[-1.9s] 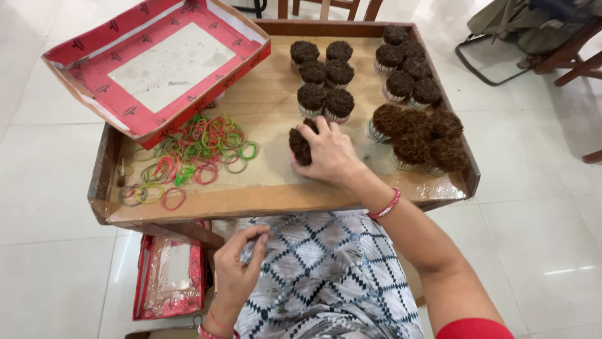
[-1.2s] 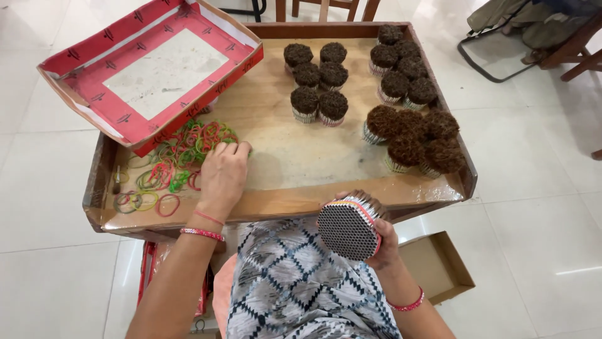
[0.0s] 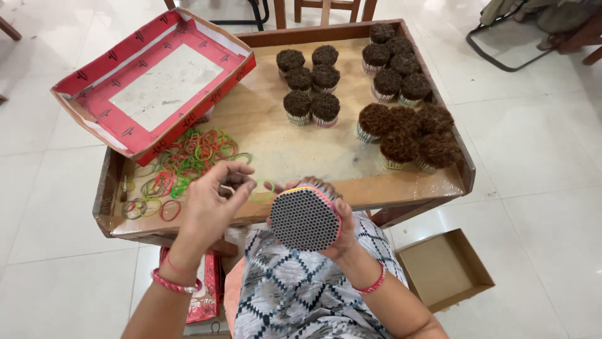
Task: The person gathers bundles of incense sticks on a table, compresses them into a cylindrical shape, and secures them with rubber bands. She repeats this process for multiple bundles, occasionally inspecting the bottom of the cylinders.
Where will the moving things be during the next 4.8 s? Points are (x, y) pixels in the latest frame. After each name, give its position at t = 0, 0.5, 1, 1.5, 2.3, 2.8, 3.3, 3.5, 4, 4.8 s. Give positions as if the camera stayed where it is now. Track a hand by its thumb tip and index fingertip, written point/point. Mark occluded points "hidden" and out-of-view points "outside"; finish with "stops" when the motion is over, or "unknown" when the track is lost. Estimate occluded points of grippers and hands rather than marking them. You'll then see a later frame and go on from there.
large round bundle of brown-tipped sticks with red band: (307, 216) (318, 242) (341, 229) (351, 215) (358, 230) (336, 235) (321, 247) (339, 212) (278, 143) (252, 94)
bunch of reddish-brown-tipped stick bundles: (390, 133) (390, 133) (390, 133) (390, 133) (390, 133) (390, 133) (390, 133) (390, 133) (390, 133) (410, 138)
light green rubber band: (262, 191) (268, 222) (336, 201) (373, 258) (284, 233) (311, 244) hidden hidden hidden hidden
left hand: (252, 186)/(250, 172) (259, 229)/(262, 212) (348, 269)/(342, 202) (359, 280)/(363, 263) (250, 232)/(236, 197) (336, 282)/(304, 200) (298, 238)/(306, 206) (264, 211)/(278, 203) (272, 242)/(274, 235) (429, 128)/(421, 109)
right hand: (344, 200)/(290, 184) (359, 222)/(300, 211) (354, 247)/(339, 198) (397, 216)/(360, 190) (416, 234)/(356, 194) (339, 314)/(358, 205) (315, 296)/(318, 226) (342, 271)/(347, 181) (273, 176)/(262, 124) (402, 192)/(434, 170)

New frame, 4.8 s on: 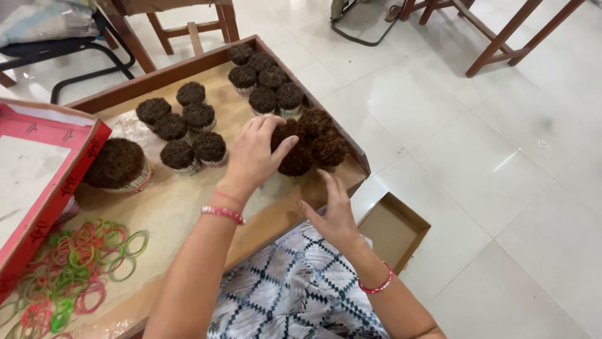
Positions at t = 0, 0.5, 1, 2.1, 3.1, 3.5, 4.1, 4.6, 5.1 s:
bunch of reddish-brown-tipped stick bundles: (290, 149) (225, 214) (167, 229) (195, 218) (180, 221) (180, 221) (196, 206) (195, 209) (174, 221)
thin green rubber band: hidden hidden hidden hidden (236, 304) (170, 197) hidden hidden hidden
left hand: (294, 138)/(281, 122) (227, 195)/(215, 180) (190, 269)/(106, 227) (205, 251)/(142, 201) (215, 330)/(221, 321) (126, 256)/(123, 218) (156, 223)/(156, 198) (159, 243)/(150, 221) (191, 254)/(125, 224)
right hand: (302, 202)/(320, 170) (237, 242)/(243, 209) (208, 257)/(179, 179) (213, 250)/(212, 180) (265, 276)/(260, 272) (241, 222)/(215, 178) (229, 219)/(211, 183) (237, 211)/(221, 183) (221, 226)/(191, 172)

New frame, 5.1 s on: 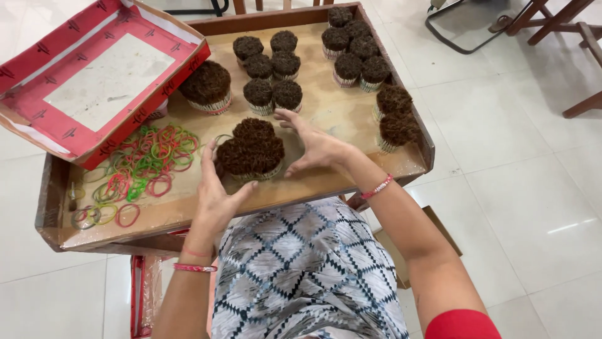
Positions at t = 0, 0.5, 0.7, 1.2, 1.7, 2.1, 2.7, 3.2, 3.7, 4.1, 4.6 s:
bunch of reddish-brown-tipped stick bundles: (251, 151) (255, 151) (262, 151) (261, 151) (261, 150) (259, 149) (259, 152) (263, 156) (261, 155) (261, 160) (261, 162)
left hand: (255, 185)/(214, 138) (260, 177)/(216, 122) (250, 183)/(214, 125) (262, 183)/(228, 118) (256, 181)/(235, 159) (253, 175)/(219, 150) (243, 176)/(216, 154) (231, 173)/(215, 146) (234, 184)/(216, 150) (262, 196)/(221, 131) (260, 199)/(228, 128)
right hand: (285, 171)/(277, 113) (267, 185)/(269, 129) (288, 185)/(297, 128) (275, 182)/(272, 124) (253, 182)/(245, 126) (249, 172)/(239, 135) (255, 178)/(235, 139) (274, 194)/(275, 118) (275, 194)/(283, 124) (276, 197)/(283, 119) (274, 196)/(279, 119)

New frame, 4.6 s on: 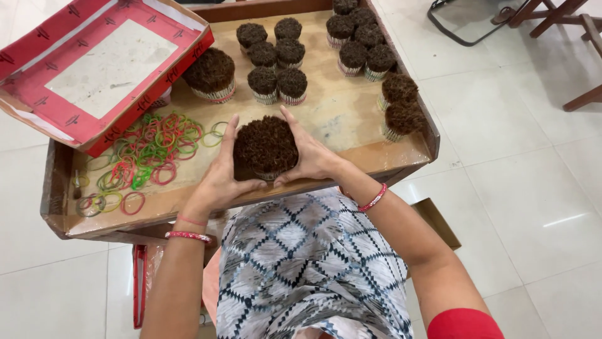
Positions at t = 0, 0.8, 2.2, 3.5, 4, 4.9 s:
bunch of reddish-brown-tipped stick bundles: (265, 149) (285, 151) (322, 141) (269, 138) (289, 153) (301, 137)
thin green rubber band: hidden (276, 159) (318, 133) hidden hidden (290, 133)
left hand: (263, 185)/(232, 113) (272, 169)/(248, 114) (249, 200)/(249, 193) (264, 169)/(242, 108) (279, 182)/(301, 152) (280, 224)/(286, 219)
right hand: (278, 183)/(284, 105) (295, 171)/(287, 141) (341, 158)/(310, 136) (271, 171)/(286, 93) (299, 169)/(289, 136) (316, 151)/(296, 133)

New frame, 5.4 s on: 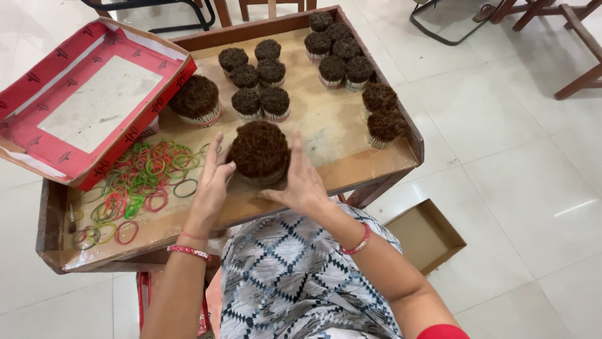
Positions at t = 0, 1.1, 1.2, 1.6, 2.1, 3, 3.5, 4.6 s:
bunch of reddish-brown-tipped stick bundles: (260, 153) (270, 163) (270, 167) (274, 173) (273, 180) (290, 165) (298, 141) (253, 149)
thin green rubber band: hidden (263, 170) hidden hidden hidden (284, 147) (288, 144) hidden
left hand: (229, 166)/(220, 133) (250, 178)/(245, 145) (255, 187)/(266, 164) (266, 206)/(288, 171) (268, 211)/(299, 174) (271, 203)/(271, 192) (221, 198)/(219, 195) (215, 135)/(222, 123)
right hand: (260, 191)/(302, 122) (281, 174)/(270, 156) (283, 177)/(269, 167) (284, 187)/(275, 149) (286, 190)/(269, 158) (310, 164)/(276, 159) (306, 152)/(296, 128) (277, 138)/(282, 121)

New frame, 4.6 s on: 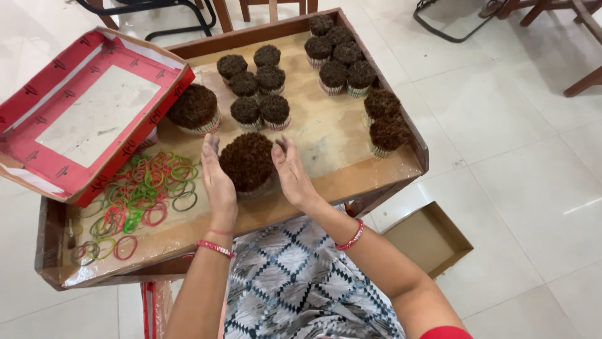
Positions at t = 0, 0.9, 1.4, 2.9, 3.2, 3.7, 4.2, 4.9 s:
bright green rubber band: hidden hidden hidden (235, 224) (256, 169) (263, 180) (247, 189) (247, 189)
left hand: (210, 149)/(218, 135) (239, 144)/(228, 120) (254, 138)/(228, 111) (203, 232)/(201, 226) (222, 202)/(229, 174) (218, 168)/(224, 147) (139, 208)/(127, 200) (214, 224)/(203, 202)
right hand: (272, 151)/(278, 133) (293, 136)/(277, 129) (300, 158)/(298, 142) (272, 201)/(266, 200) (310, 189)/(297, 164) (289, 175)/(275, 138) (282, 174)/(280, 142) (238, 218)/(236, 214)

